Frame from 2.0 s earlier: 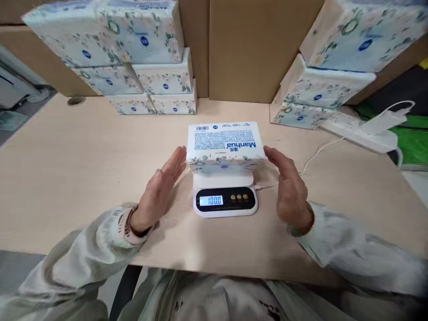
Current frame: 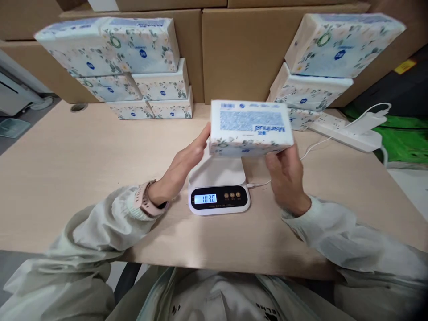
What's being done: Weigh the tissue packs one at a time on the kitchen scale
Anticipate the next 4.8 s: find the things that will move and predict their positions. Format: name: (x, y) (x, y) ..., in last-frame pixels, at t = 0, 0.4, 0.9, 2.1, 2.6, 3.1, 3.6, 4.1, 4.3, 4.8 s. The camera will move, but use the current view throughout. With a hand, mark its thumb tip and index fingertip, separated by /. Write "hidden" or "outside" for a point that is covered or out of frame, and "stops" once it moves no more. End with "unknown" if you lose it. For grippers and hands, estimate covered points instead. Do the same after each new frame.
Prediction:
floral tissue pack: (251, 128) (295, 123) (295, 128) stops
floral tissue pack: (140, 45) (140, 45) (140, 45) (140, 45) (145, 46) (152, 37) (219, 151) stops
left hand: (207, 140)/(224, 121) (284, 120)/(288, 118) (196, 69)/(195, 69) unknown
right hand: (265, 157)/(276, 122) (299, 137)/(326, 114) (311, 152)/(340, 127) (188, 61)/(189, 58) (181, 54)/(183, 46) (200, 52)/(197, 35) (248, 179)/(250, 146) (267, 177)/(262, 150) stops

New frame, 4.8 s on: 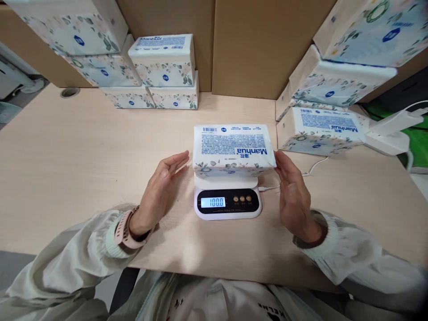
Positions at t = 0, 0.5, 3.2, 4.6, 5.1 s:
floral tissue pack: (163, 61) (163, 61) (200, 69) (232, 150) (232, 150)
left hand: (167, 166)/(185, 155) (167, 166)/(185, 155) (155, 75)/(164, 86) (171, 162)/(181, 156) (172, 163)/(182, 156)
right hand: (283, 184)/(278, 153) (283, 183)/(278, 153) (238, 78)/(220, 72) (281, 183)/(275, 156) (281, 182)/(275, 156)

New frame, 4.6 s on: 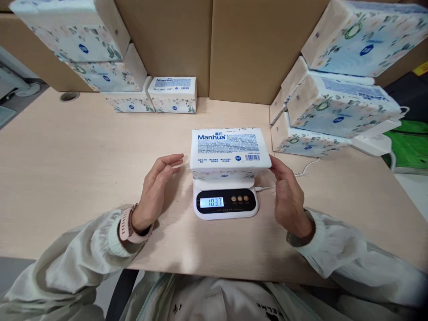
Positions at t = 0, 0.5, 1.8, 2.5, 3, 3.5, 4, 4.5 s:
floral tissue pack: (229, 152) (229, 152) (229, 152) outside (415, 59) (390, 64) stops
floral tissue pack: (173, 95) (173, 95) (173, 95) (173, 95) (173, 95) (180, 94) (181, 114) (187, 111)
left hand: (171, 163)/(180, 157) (172, 164)/(181, 157) (173, 166)/(181, 156) (349, 97)/(364, 63) (321, 102)/(324, 88) (181, 75)/(176, 74) (175, 80)/(170, 88) (153, 96)/(174, 108)
right hand: (276, 182)/(270, 156) (276, 181)/(270, 157) (269, 178)/(267, 154) (372, 95)/(320, 81) outside (327, 73)/(287, 74) (215, 84)/(208, 107) (206, 95)/(196, 92)

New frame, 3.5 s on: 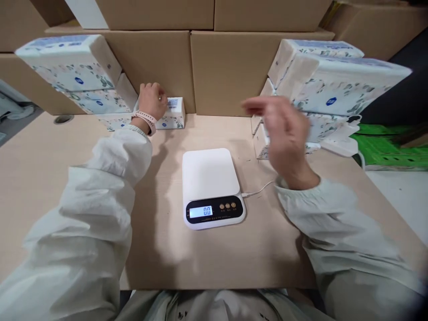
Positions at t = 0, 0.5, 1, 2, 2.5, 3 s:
floral tissue pack: (169, 113) (170, 131) (175, 129) (209, 163) stops
left hand: (169, 98)/(164, 97) (163, 103)/(158, 110) (142, 118)/(162, 127) (143, 180)/(160, 168) (134, 179)/(159, 168) (135, 179)/(159, 169)
right hand: (271, 100)/(248, 99) (196, 106)/(194, 123) (189, 116)/(182, 113) (256, 186)/(258, 158) (257, 190)/(251, 160) (254, 189)/(249, 161)

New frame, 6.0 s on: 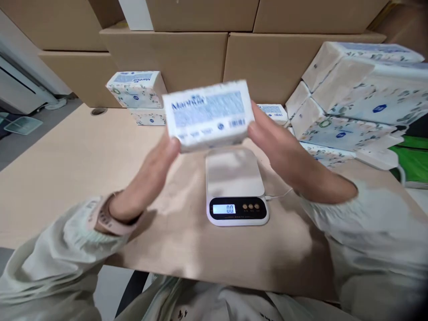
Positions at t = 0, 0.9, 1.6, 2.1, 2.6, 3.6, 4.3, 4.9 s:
floral tissue pack: (209, 116) (237, 164) (237, 164) (237, 164) (237, 164) (237, 164) (255, 89) (275, 97)
left hand: (180, 131)/(203, 106) (180, 159)/(187, 154) (182, 160)/(193, 160) (183, 162)/(193, 161) (183, 162)/(193, 162) (190, 171)/(192, 172) (244, 101)/(237, 87) (143, 65)/(139, 55)
right hand: (245, 117)/(231, 89) (292, 190)/(294, 162) (286, 188)/(282, 164) (285, 189)/(281, 165) (284, 190)/(279, 166) (288, 191)/(274, 183) (265, 113)/(280, 85) (252, 115)/(254, 97)

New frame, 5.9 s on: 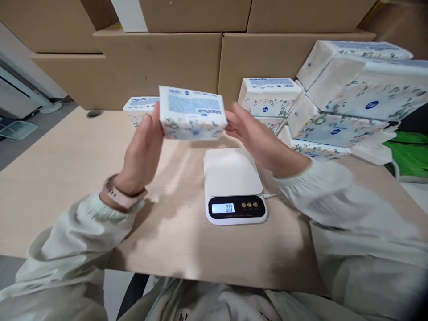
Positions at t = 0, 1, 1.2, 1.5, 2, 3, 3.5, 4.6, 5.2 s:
floral tissue pack: (192, 113) (234, 152) (234, 152) (234, 152) (234, 152) (234, 152) (234, 154) (290, 62) (290, 62)
floral tissue pack: (139, 109) (139, 109) (139, 109) (139, 109) (139, 109) (139, 109) (139, 109) (139, 109) (179, 121)
left hand: (158, 108)/(184, 106) (188, 168)/(200, 150) (187, 168)/(199, 149) (190, 168)/(203, 150) (193, 170)/(204, 150) (197, 171)/(205, 150) (205, 175)/(210, 150) (191, 73)/(178, 57) (161, 111)/(162, 113)
right hand: (230, 103)/(208, 111) (291, 178)/(277, 158) (291, 177)/(274, 159) (292, 177)/(272, 159) (288, 179)/(274, 160) (282, 179)/(270, 159) (269, 172)/(260, 152) (284, 66)/(278, 51) (214, 115)/(220, 126)

